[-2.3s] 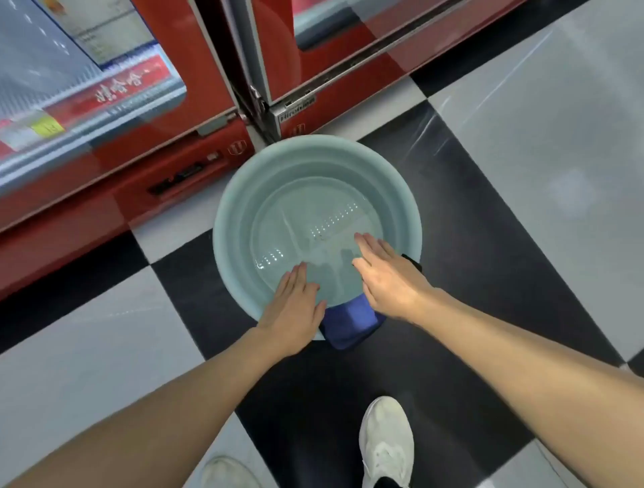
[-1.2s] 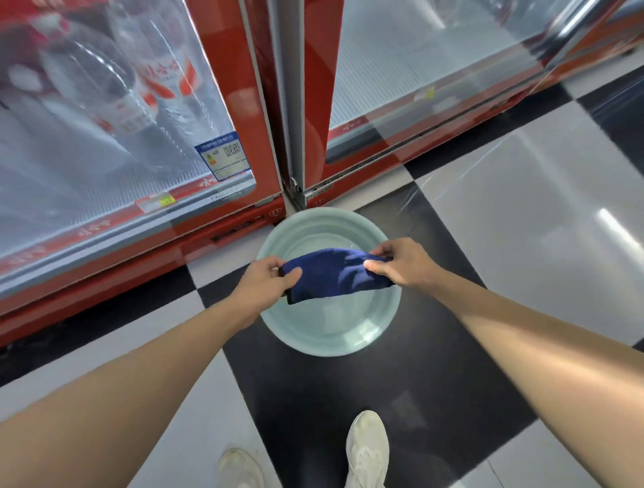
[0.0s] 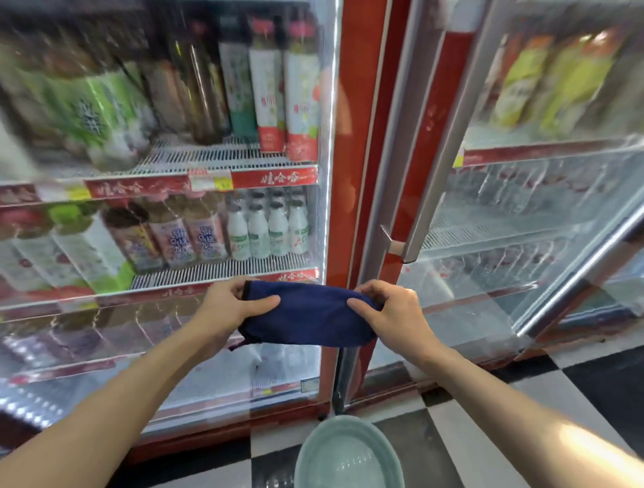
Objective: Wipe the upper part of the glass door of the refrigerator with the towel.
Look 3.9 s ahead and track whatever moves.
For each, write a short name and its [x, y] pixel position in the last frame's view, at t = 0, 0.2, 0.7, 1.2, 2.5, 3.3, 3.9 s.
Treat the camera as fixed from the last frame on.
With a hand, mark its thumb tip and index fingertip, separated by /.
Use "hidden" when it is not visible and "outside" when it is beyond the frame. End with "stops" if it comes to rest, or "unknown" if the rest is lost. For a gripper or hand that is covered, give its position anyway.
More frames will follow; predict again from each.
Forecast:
dark blue towel: [308, 314] [302, 256] outside hidden hidden hidden hidden
left hand: [276, 303]/[268, 294] [272, 246]/[261, 236] outside unknown
right hand: [351, 300]/[353, 299] [353, 239]/[353, 238] outside unknown

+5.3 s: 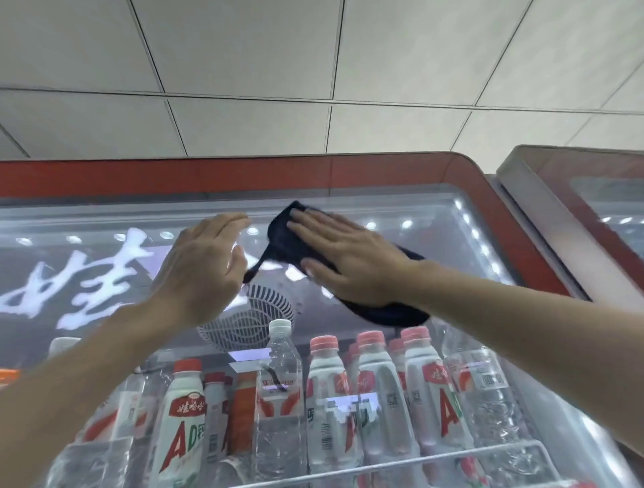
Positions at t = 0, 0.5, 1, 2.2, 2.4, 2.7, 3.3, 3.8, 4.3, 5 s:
dark blue towel: [347, 265] [315, 306] [301, 234] [236, 232] [235, 241] [172, 312] [89, 330] [122, 259] [89, 249] [67, 243]
left hand: [238, 248]/[249, 223] [188, 242]/[209, 224] [179, 250]/[204, 231] [92, 258]/[118, 238] [90, 258]/[116, 238] [24, 262]/[59, 248] outside outside outside outside
right hand: [304, 256]/[294, 213] [260, 304]/[253, 250] [255, 215]/[266, 180] [189, 214]/[197, 180] [180, 222]/[196, 186] [116, 300]/[105, 254] [24, 332]/[31, 275] [58, 238]/[85, 199] [31, 231]/[46, 195] outside/[20, 191]

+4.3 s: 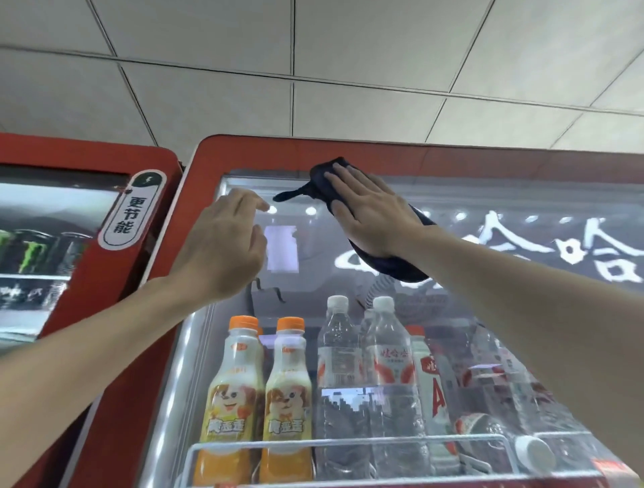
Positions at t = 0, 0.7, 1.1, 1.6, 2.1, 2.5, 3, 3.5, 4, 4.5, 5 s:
dark blue towel: [372, 220] [347, 213] [321, 230] [270, 288] [270, 227] [249, 212] [207, 298] [202, 300] [199, 293] [227, 348] [261, 334]
left hand: [255, 225]/[264, 208] [230, 225]/[245, 202] [187, 232]/[204, 213] [163, 243]/[181, 211] [138, 238]/[156, 208] [119, 255]/[137, 225] [87, 246]/[102, 214] [156, 286]/[190, 259] [235, 257]/[221, 219] [278, 320]/[296, 277] [318, 302]/[326, 253]
right hand: [335, 201]/[330, 170] [308, 195]/[306, 164] [276, 218]/[266, 187] [218, 276]/[216, 229] [224, 202]/[240, 170] [207, 188]/[217, 157] [166, 256]/[203, 214] [231, 250]/[221, 220] [324, 310]/[315, 278] [363, 296]/[344, 267] [405, 312]/[395, 279]

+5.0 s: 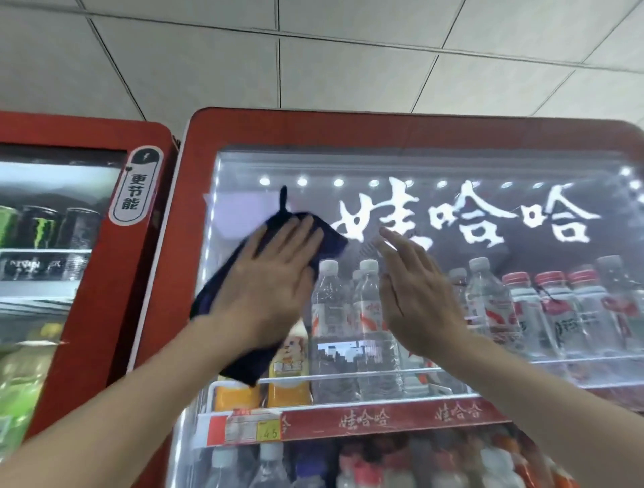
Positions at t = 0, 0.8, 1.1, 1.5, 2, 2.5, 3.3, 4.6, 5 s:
dark blue towel: [264, 294] [339, 340] [337, 270] [401, 346] [417, 303] [428, 261] [510, 290] [544, 262] [618, 315]
left hand: [310, 267]/[317, 224] [383, 324]/[391, 284] [377, 244]/[374, 206] [442, 334]/[450, 294] [463, 280]/[460, 240] [473, 238]/[465, 202] [557, 268]/[543, 229] [590, 237]/[579, 205] outside
right hand: [384, 273]/[377, 244] [438, 254]/[428, 223] [463, 263]/[450, 236] [484, 253]/[463, 231] [506, 257]/[487, 231] [565, 255]/[533, 231] [602, 253]/[573, 235] outside outside

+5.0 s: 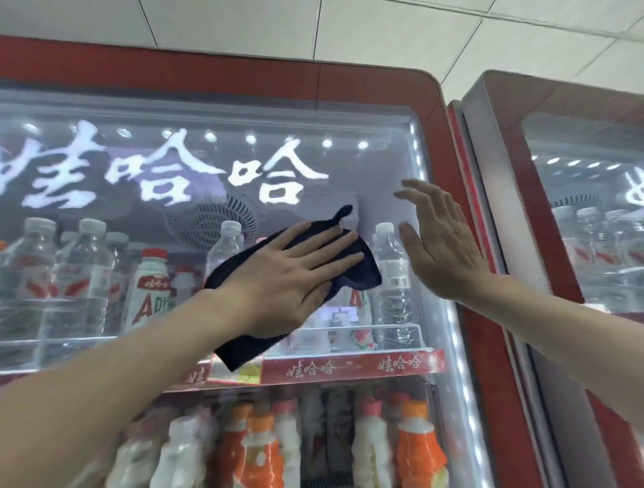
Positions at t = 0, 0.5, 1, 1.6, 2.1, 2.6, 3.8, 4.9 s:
dark blue towel: [287, 287] [340, 288] [357, 232] [388, 235] [440, 293] [445, 295] [425, 292] [344, 316]
left hand: [331, 282]/[353, 249] [385, 264]/[386, 224] [395, 203]/[391, 167] [428, 213]/[428, 177] [471, 259]/[439, 222] [437, 256]/[429, 233] [295, 300]/[304, 276] [186, 340]/[199, 299]
right hand: [402, 226]/[399, 202] [432, 232]/[416, 213] [454, 244]/[440, 216] [504, 247]/[490, 223] [510, 248]/[491, 220] [519, 243]/[498, 224] [387, 267]/[378, 226] [303, 310]/[283, 263]

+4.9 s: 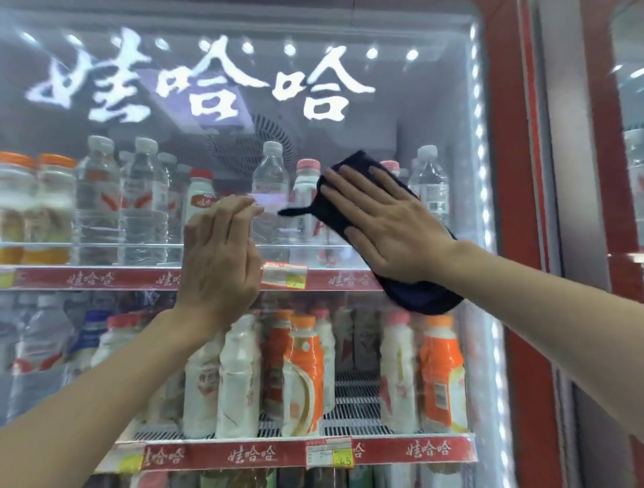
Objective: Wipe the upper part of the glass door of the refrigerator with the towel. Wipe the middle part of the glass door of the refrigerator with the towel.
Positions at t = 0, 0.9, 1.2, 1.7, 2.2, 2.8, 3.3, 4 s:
dark blue towel: [387, 231] [321, 289] [319, 209] [288, 263] [242, 307] [193, 319] [173, 263] [119, 314]
left hand: [247, 245]/[255, 211] [202, 254]/[212, 218] [200, 261]/[214, 217] [138, 262]/[147, 227] [109, 266]/[118, 223] [63, 259]/[67, 214] [40, 257]/[47, 215] outside/[14, 235]
right hand: [349, 225]/[331, 180] [285, 294]/[259, 255] [275, 206]/[263, 163] [243, 263]/[221, 222] [206, 313]/[182, 269] [154, 325]/[134, 279] [135, 252]/[139, 202] [74, 313]/[71, 260]

